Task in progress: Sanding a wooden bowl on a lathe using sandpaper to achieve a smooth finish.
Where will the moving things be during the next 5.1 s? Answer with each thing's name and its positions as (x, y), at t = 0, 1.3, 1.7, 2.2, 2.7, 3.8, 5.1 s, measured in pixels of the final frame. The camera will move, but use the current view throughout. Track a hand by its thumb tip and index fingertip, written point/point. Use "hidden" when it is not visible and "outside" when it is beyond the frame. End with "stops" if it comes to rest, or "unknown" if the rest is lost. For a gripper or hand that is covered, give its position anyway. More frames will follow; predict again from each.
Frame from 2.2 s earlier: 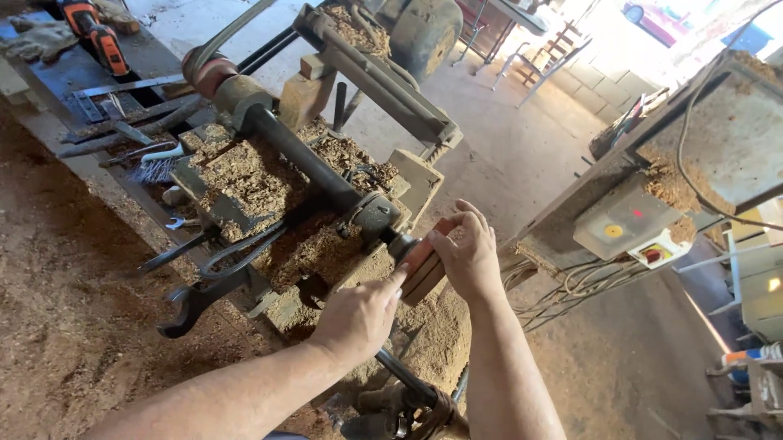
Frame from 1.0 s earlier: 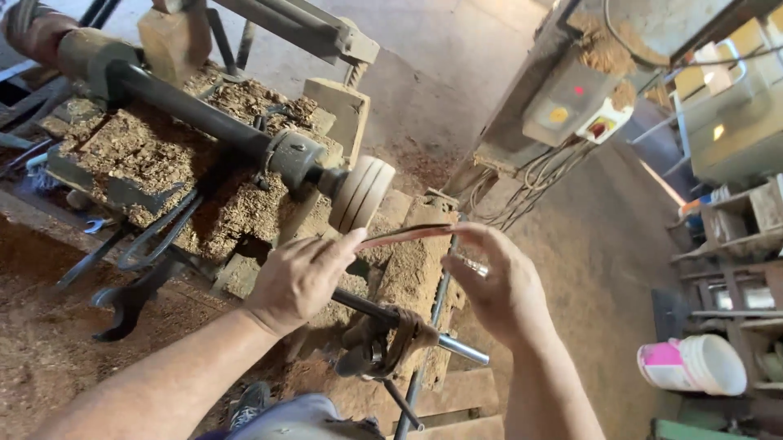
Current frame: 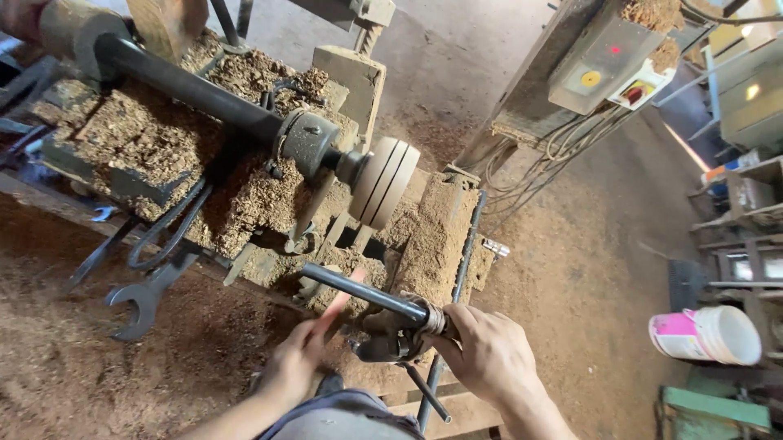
red sandpaper strip: (336, 304) (383, 263) stops
gray sandpaper strip: hidden hidden (313, 279) (306, 315) (284, 336) (365, 295) (365, 295)
left hand: (319, 339)/(334, 308) (327, 288)/(336, 268) (291, 275)/(299, 272) (264, 308)/(283, 320) (242, 339)/(261, 342) (313, 269)/(299, 257) (93, 410)/(89, 402)
right hand: (428, 339)/(453, 330) (436, 325)/(445, 329) (439, 345)/(448, 319) (434, 330)/(444, 319) (423, 331)/(441, 330) (425, 338)/(460, 333) outside/(96, 400)

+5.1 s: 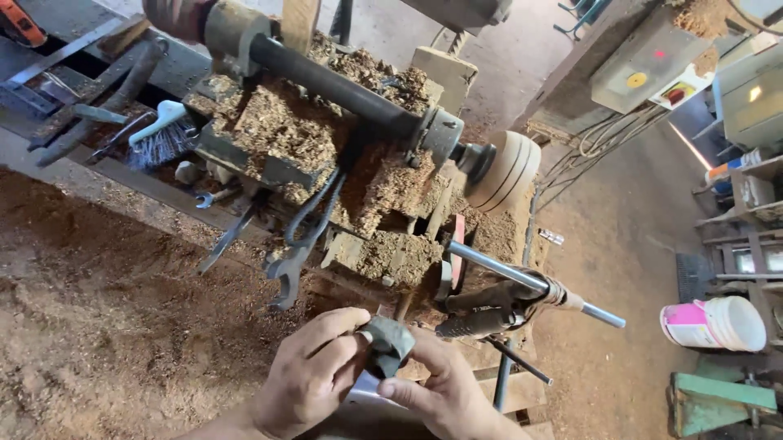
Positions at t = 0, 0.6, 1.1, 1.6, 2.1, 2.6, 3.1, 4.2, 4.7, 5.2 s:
dark gray sandpaper strip: (387, 343) (350, 366) (369, 376) (353, 403) (379, 374) (377, 374) (376, 371) (451, 366) (571, 296) (541, 197)
left hand: (365, 351)/(359, 344) (325, 365)/(331, 369) (332, 404)/(357, 411) outside/(395, 382) (356, 390)/(365, 390) (349, 398)/(356, 390) (348, 393)/(342, 400) (454, 383)/(459, 338) (535, 313)/(546, 299) (527, 216)/(522, 226)
right hand: (379, 386)/(368, 342) (383, 389)/(379, 374) (388, 340)/(390, 341) (381, 385)/(375, 374) (425, 348)/(424, 358) (415, 340)/(414, 342) (405, 343)/(407, 340) (475, 365)/(448, 356) (583, 301)/(585, 300) (558, 196)/(560, 185)

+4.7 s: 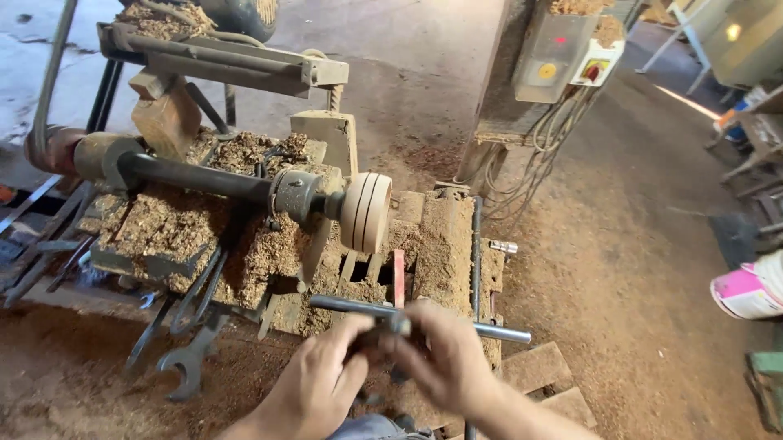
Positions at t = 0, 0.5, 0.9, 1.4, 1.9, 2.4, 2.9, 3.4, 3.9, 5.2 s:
dark gray sandpaper strip: (389, 330) (368, 230) (359, 215) (356, 218) (339, 221) (331, 222) (345, 223) (356, 222) (359, 225) (351, 219)
left hand: (364, 356)/(379, 337) (357, 252)/(363, 262) (354, 237)/(360, 252) (352, 238)/(351, 253) (340, 239)/(342, 255) (332, 240)/(338, 249) (343, 240)/(345, 257) (354, 242)/(355, 261) (354, 245)/(349, 263) (333, 247)/(336, 219)
right hand: (384, 336)/(388, 334) (376, 226)/(388, 212) (364, 205)/(387, 177) (359, 209)/(384, 165) (340, 211)/(366, 157) (339, 212)/(360, 156) (349, 214)/(376, 157) (361, 215)/(391, 161) (367, 215)/(393, 160) (345, 210)/(361, 205)

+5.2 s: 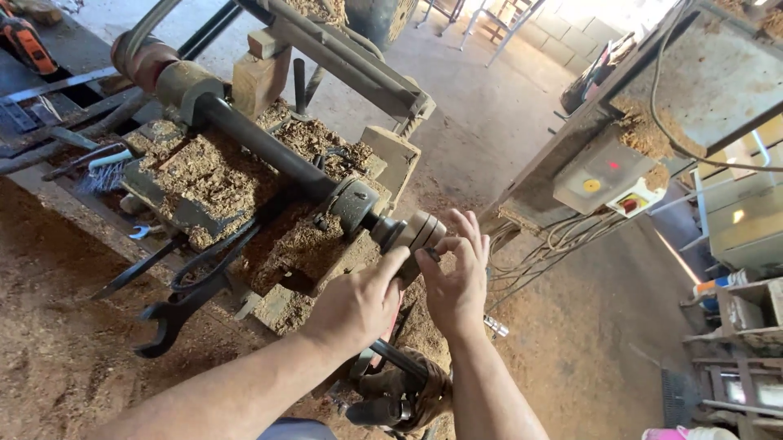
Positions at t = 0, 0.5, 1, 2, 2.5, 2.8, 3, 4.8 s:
dark gray sandpaper strip: (418, 263) (410, 258) (392, 254) (399, 248) hidden hidden hidden hidden
left hand: (391, 281)/(403, 256) (377, 292)/(400, 263) (377, 284)/(387, 269) (381, 281)/(394, 257) (427, 289)/(428, 259) unknown
right hand: (416, 252)/(434, 254) (413, 248)/(425, 248) (394, 240)/(407, 242) (407, 238)/(418, 240) (426, 240)/(439, 242) (413, 235)/(425, 231) (427, 237)/(444, 239) (422, 238)/(435, 237)

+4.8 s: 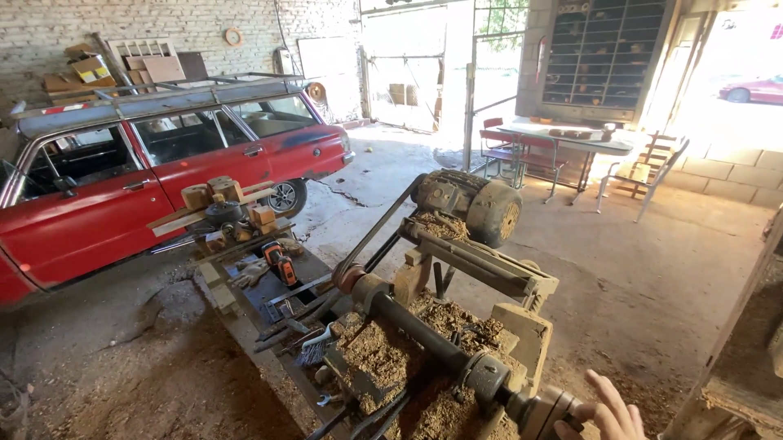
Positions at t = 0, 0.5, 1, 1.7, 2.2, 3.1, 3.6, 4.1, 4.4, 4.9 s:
dark gray sandpaper strip: hidden hidden hidden outside outside (532, 436) outside stops
right hand: (561, 422)/(576, 421) (557, 418)/(575, 418) (556, 418)/(573, 418) (561, 431)/(569, 425) (557, 432)/(574, 399) (541, 419)/(566, 387) outside outside outside outside

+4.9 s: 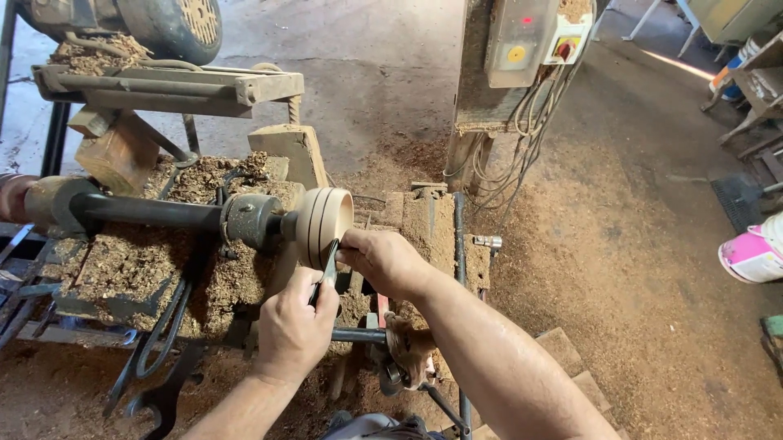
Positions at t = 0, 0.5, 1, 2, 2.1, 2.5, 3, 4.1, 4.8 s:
dark gray sandpaper strip: (330, 264) (317, 261) (302, 257) (286, 254) (284, 254) (291, 255) (306, 254) (312, 246) (299, 232)
left hand: (327, 283)/(325, 290) (311, 276)/(319, 279) (300, 274)/(311, 281) (290, 263)/(298, 266) (289, 261)/(298, 264) (295, 264)/(301, 267) (306, 273)/(312, 286) (314, 276)/(298, 235) (305, 277)/(304, 250)
right hand: (339, 255)/(352, 260) (318, 248)/(332, 230) (296, 242)/(320, 204) (279, 235)/(288, 188) (275, 236)/(286, 187) (281, 235)/(291, 185) (291, 239)/(316, 186) (316, 223)/(323, 207) (293, 220)/(308, 206)

